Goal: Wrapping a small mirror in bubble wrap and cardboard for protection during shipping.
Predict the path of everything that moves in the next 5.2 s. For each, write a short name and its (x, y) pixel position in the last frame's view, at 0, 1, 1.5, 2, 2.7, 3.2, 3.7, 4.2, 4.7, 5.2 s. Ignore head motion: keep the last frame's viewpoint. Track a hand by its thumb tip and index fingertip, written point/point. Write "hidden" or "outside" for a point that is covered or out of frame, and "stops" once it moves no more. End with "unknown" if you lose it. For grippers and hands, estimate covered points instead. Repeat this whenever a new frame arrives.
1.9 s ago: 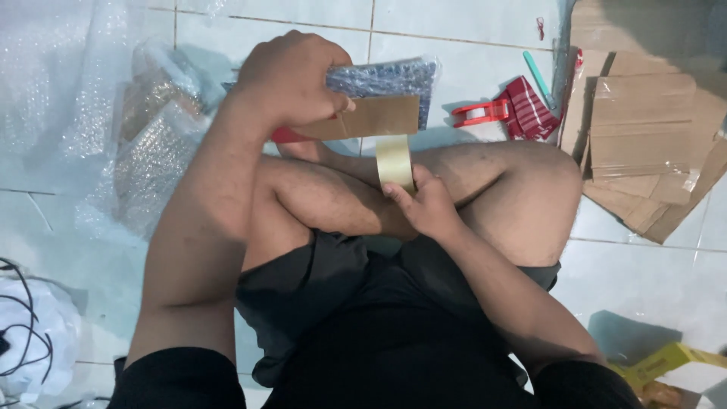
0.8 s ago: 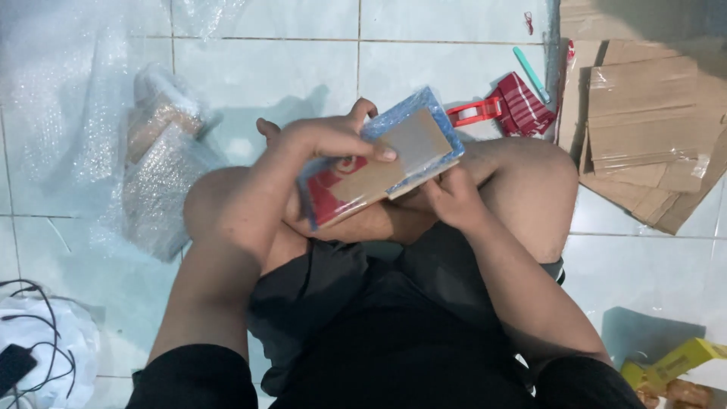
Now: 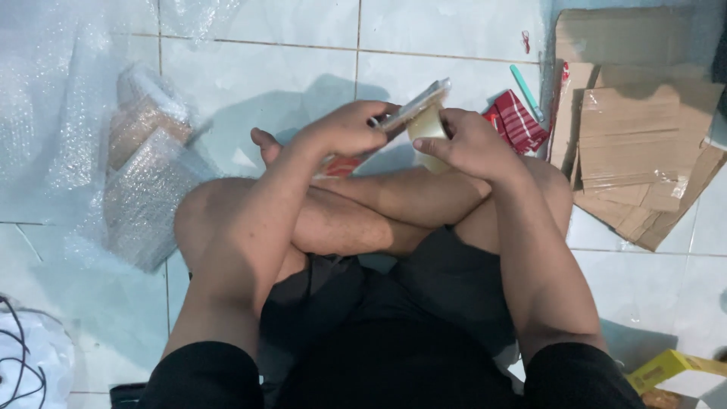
mirror wrapped in bubble wrap and printed cardboard: (384, 127) (364, 121) (364, 122) (366, 120) (357, 136) stops
roll of clear packing tape: (429, 139) (400, 116) (400, 120) (403, 124) (400, 132) (397, 139) (394, 143) (396, 147) stops
teal utility knife: (526, 92) (526, 92) (526, 92) (526, 92) (530, 93) (511, 71) (422, 100) (413, 110) (402, 107) (401, 107)
left hand: (382, 143)/(401, 117) (370, 141)/(363, 88) (372, 157)/(379, 102) (371, 155)/(381, 102) (401, 140)/(384, 122) (406, 142)/(389, 125) (409, 139)/(379, 124) (413, 152)/(381, 127) (411, 156)/(383, 143) (411, 158)/(395, 144)
right hand: (423, 145)/(435, 135) (409, 121)/(417, 104) (410, 121)/(411, 123) (412, 123)/(413, 134) (540, 86)/(542, 77) (521, 92)/(516, 81) (447, 116)/(438, 109) (438, 115)/(440, 112) (429, 112)/(431, 105) (426, 110)/(433, 106)

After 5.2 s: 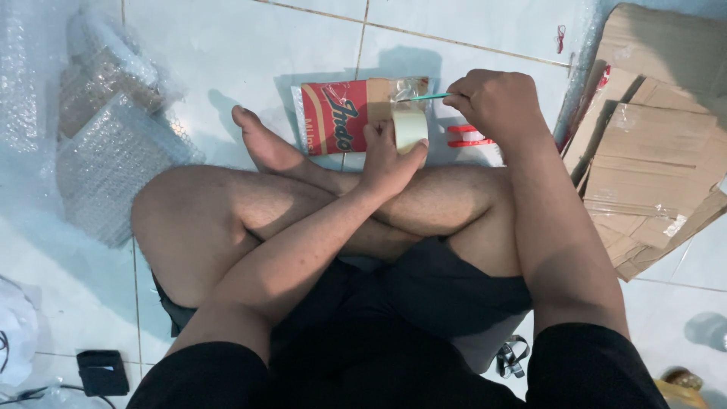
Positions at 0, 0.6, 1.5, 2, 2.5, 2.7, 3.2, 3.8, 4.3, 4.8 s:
mirror wrapped in bubble wrap and printed cardboard: (360, 116) (360, 116) (360, 116) (360, 116) (360, 116) (360, 116) (360, 116) (360, 116) (360, 116) (368, 90)
roll of clear packing tape: (409, 132) (409, 133) (416, 135) (403, 99) (354, 52) (357, 48) (412, 95) (435, 128) (472, 84) (505, 66)
teal utility knife: (437, 97) (440, 99) (509, 55) (503, 58) stops
left hand: (424, 145)/(404, 125) (424, 146)/(404, 126) (429, 154)/(403, 119) (428, 133)/(398, 88) (388, 86)/(335, 33) (394, 86)/(341, 30) (439, 139)/(405, 76) (446, 162)/(439, 132) (335, 80)/(315, 26) (334, 80)/(342, 67)
right hand: (450, 94)/(457, 90) (453, 98)/(459, 94) (520, 75)/(515, 57) (418, 111)/(419, 81) (395, 132)/(400, 84) (392, 134)/(398, 84) (441, 101)/(423, 18) (452, 102)/(453, 100) (537, 52)/(536, 53) (603, 40)/(598, 37)

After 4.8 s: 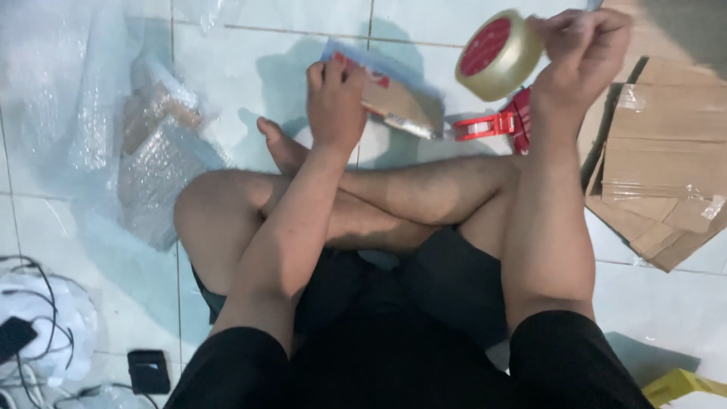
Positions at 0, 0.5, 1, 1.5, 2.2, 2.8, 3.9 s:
mirror wrapped in bubble wrap and printed cardboard: (383, 93) (402, 109) (396, 104) (395, 105) (398, 109) (422, 152) (442, 157)
roll of clear packing tape: (499, 56) (497, 78) (462, 98) (387, 141) (400, 147) (451, 97) (433, 118)
left hand: (353, 87)/(359, 75) (374, 117)/(359, 72) (364, 108)/(364, 74) (366, 108)/(375, 97) (368, 122)/(379, 95) (372, 182)/(389, 174) (439, 155)/(412, 123)
right hand: (586, 22)/(582, 20) (560, 26)/(559, 26) (500, 41)/(503, 44) (402, 108)/(402, 107) (410, 101)/(408, 103) (507, 41)/(508, 45) (457, 87)/(464, 91)

